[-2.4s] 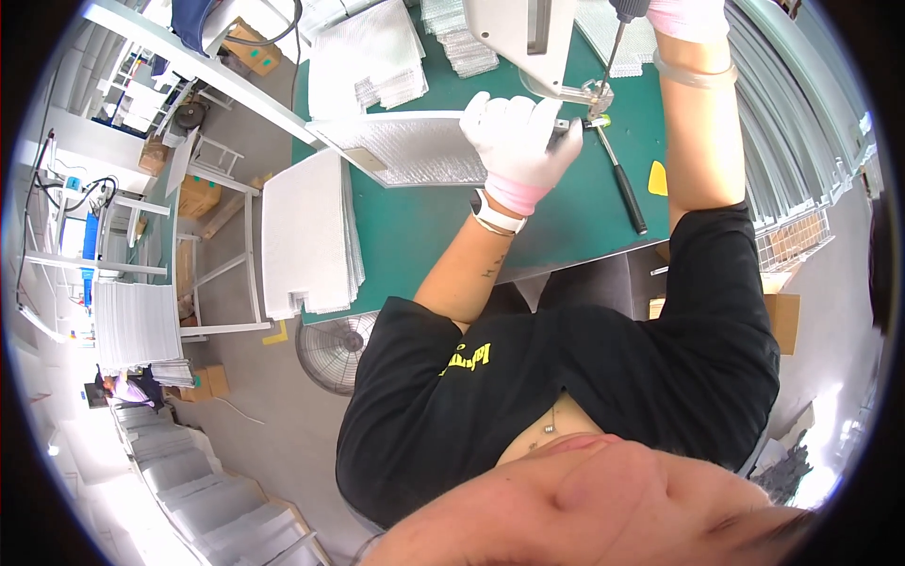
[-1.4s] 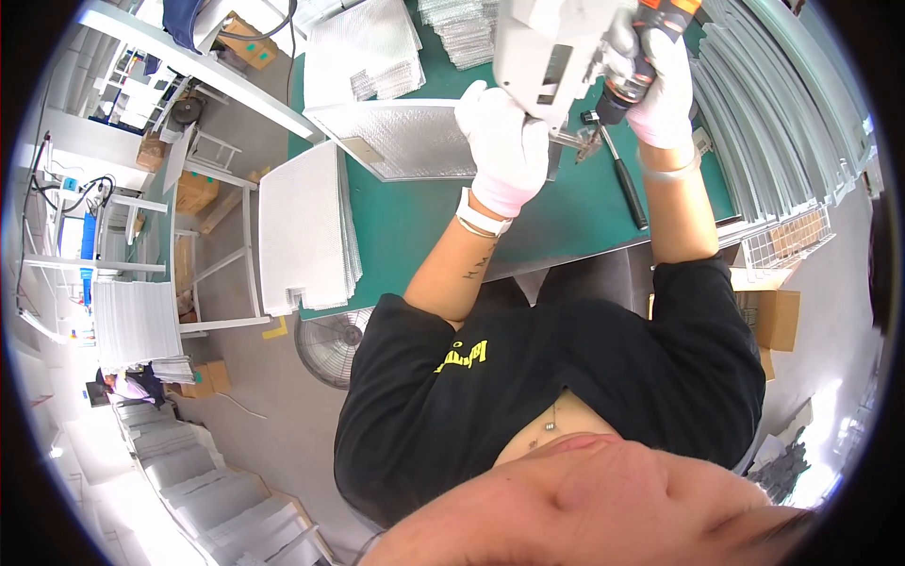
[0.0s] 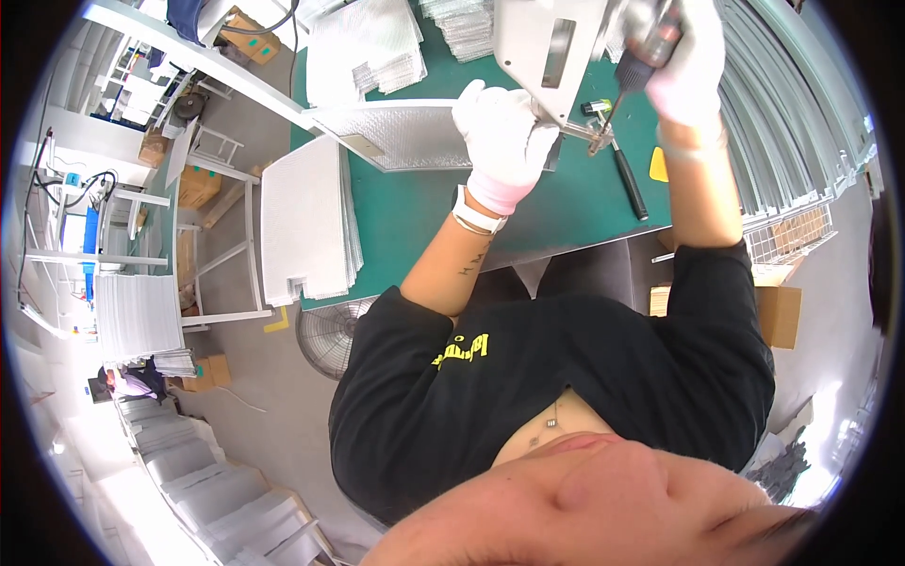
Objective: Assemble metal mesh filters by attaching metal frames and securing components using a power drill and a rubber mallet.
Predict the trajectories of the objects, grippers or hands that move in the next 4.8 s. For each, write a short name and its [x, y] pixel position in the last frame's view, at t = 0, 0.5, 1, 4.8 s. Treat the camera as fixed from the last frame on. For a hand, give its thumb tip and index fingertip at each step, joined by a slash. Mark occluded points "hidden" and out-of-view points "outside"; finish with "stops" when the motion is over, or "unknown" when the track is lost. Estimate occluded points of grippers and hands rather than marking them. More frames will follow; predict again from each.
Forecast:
orange power drill with gray screw feeder: [615, 31] [610, 34] [599, 30] [604, 47]
framed metal mesh filter: [428, 134] [428, 130] [426, 129] [474, 98]
left hand: [550, 124]/[546, 110] [548, 113]/[540, 98] [540, 113]/[531, 93] outside
right hand: [732, 1]/outside outside [645, 10]/outside outside

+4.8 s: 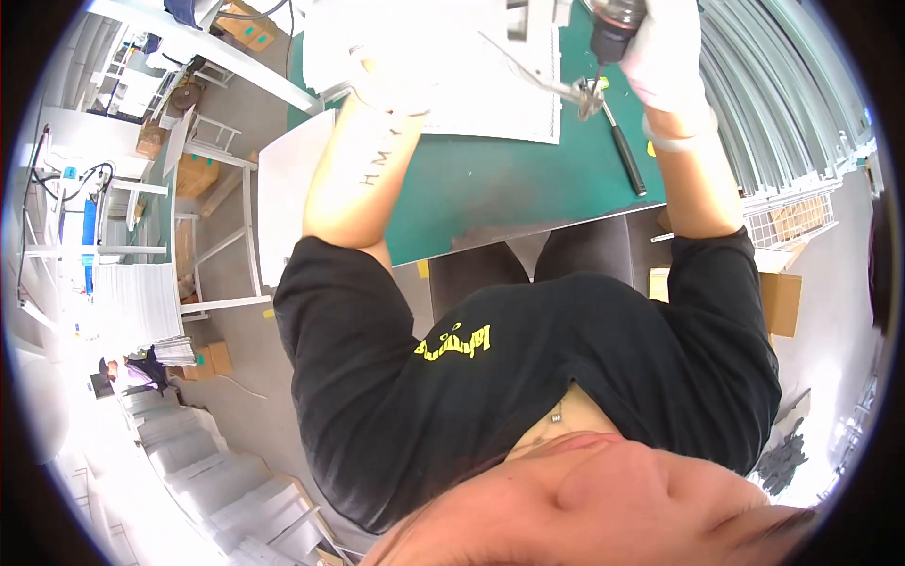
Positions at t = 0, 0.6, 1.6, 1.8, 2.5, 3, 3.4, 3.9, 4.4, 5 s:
orange power drill with gray screw feeder: [594, 14] [572, 25] [612, 18] [642, 42] [663, 82] [647, 64] [640, 76] [655, 107] [603, 186] [616, 163]
left hand: outside outside [518, 20]/outside [527, 81]/[526, 11] [644, 168]/[678, 85] [666, 181]/[674, 116] [675, 197]/[666, 124] [624, 242]/[645, 169] [716, 139]/[728, 131] [751, 113]/[774, 57]
right hand: outside outside outside outside [656, 6]/outside [653, 35]/[572, 20] [651, 52]/[542, 34] [671, 47]/[614, 83] [643, 69]/[570, 71] [627, 55]/[567, 56]

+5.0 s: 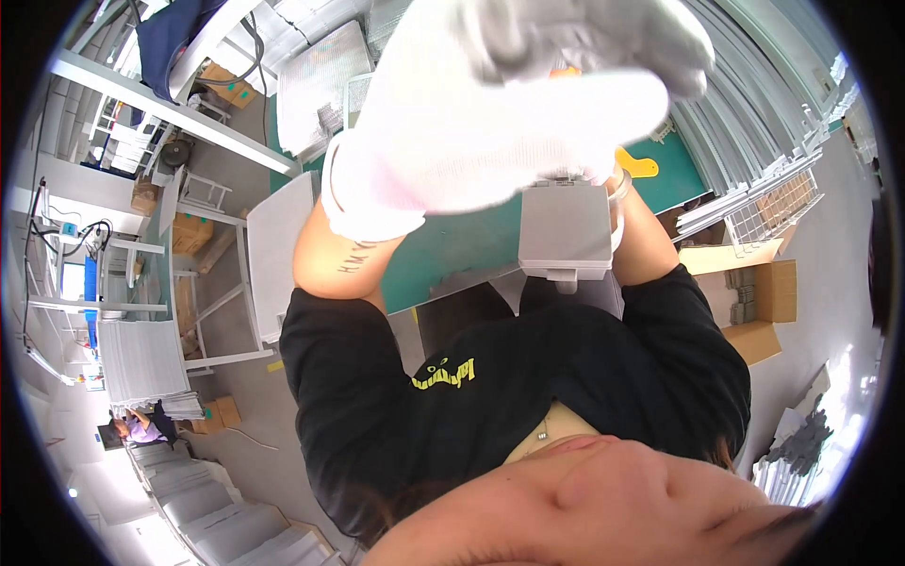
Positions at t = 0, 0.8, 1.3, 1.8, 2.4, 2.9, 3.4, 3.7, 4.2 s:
orange power drill with gray screw feeder: [568, 198] [570, 170] [561, 150] [551, 145] [554, 151] [554, 153] [556, 159] [549, 165] [538, 157]
left hand: [653, 144]/[686, 62] [566, 215]/[562, 191] [578, 190]/[558, 168] [571, 192]/[554, 167] [572, 186]/[551, 159] [568, 179]/[554, 166] [567, 181]/[552, 166] [576, 203]/[556, 171] [552, 200]/[535, 141]
right hand: [568, 85]/[505, 102] [584, 107]/[537, 105] [575, 293]/[586, 216] [571, 258]/[592, 217] [582, 244]/[586, 210] [575, 238]/[611, 214] [578, 230]/[577, 225] [575, 215]/[564, 215] [552, 188]/[555, 187]

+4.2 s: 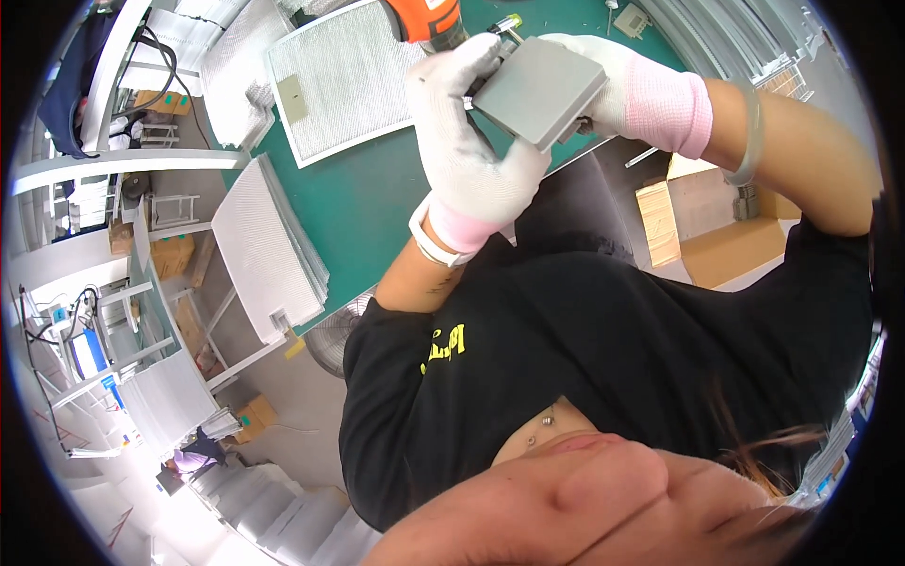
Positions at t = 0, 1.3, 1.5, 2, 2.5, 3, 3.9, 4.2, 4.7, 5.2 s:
orange power drill with gray screw feeder: [502, 71] [505, 51] [495, 55] [474, 57] [480, 50] [466, 59] [485, 49] [480, 51] [482, 41] [460, 35]
left hand: [530, 120]/[493, 51] [513, 82]/[505, 17] [521, 69]/[495, 9] [504, 73]/[446, 17] [469, 105]/[448, 41] [450, 95]/[446, 32] [463, 96]/[468, 25] [461, 95]/[465, 23] [461, 90]/[459, 13] [426, 27]/[436, 8]
right hand: [526, 104]/[530, 103] [506, 86]/[491, 73] [516, 90]/[502, 91] [480, 85]/[477, 78] [502, 96]/[490, 95] [518, 132]/[472, 93] [522, 63]/[479, 82] [528, 64]/[478, 81] [557, 28]/outside [528, 106]/[463, 78]

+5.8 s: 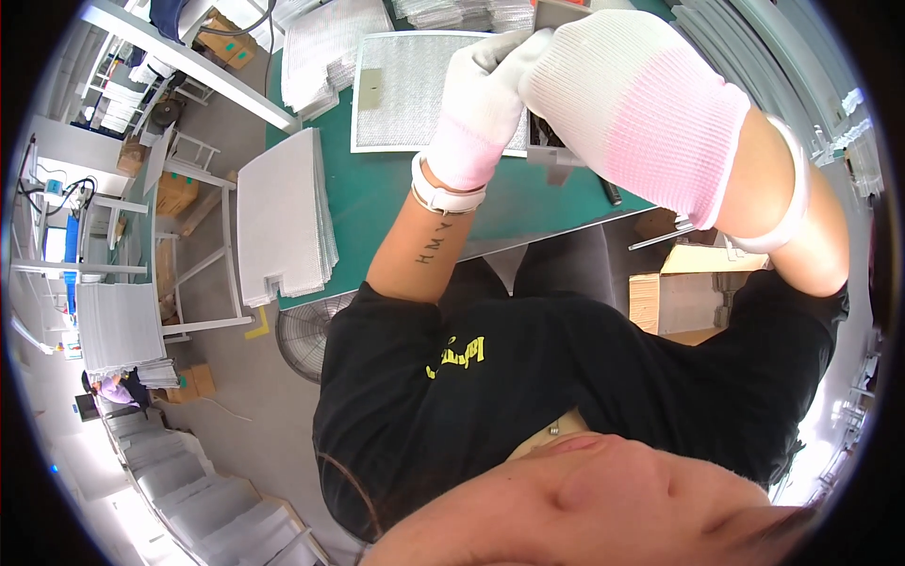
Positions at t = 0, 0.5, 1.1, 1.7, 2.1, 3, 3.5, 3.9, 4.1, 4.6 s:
orange power drill with gray screw feeder: [549, 120] [565, 76] [568, 70] [554, 54] [563, 56] [581, 72] [575, 52] [559, 37] [552, 28] outside
left hand: [546, 41]/[565, 56] [536, 63]/[545, 36] [569, 156]/[565, 73] [583, 145]/[588, 98] [590, 143]/[606, 111] [552, 104]/[544, 82] [581, 162]/[553, 69] [599, 124]/[555, 64] [572, 113]/[517, 45] [513, 56]/outside
right hand: [535, 153]/[535, 116] [655, 90]/[640, 71] [679, 60]/[662, 41] [592, 70]/[583, 58] [575, 83]/[575, 67] [638, 66]/[628, 44] [657, 49]/[636, 27] [652, 42]/[620, 14] [651, 11]/outside outside

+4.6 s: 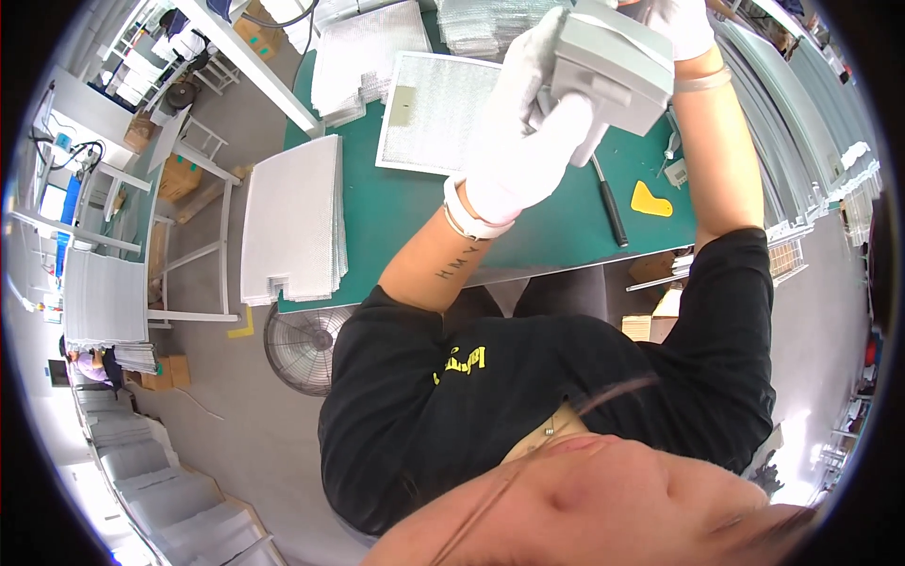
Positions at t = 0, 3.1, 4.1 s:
orange power drill with gray screw feeder: [611, 57] hidden [470, 56]
framed metal mesh filter: [455, 113] [416, 147] hidden
left hand: [562, 100]/[536, 29] [568, 150]/[567, 130] [549, 170]/[537, 157]

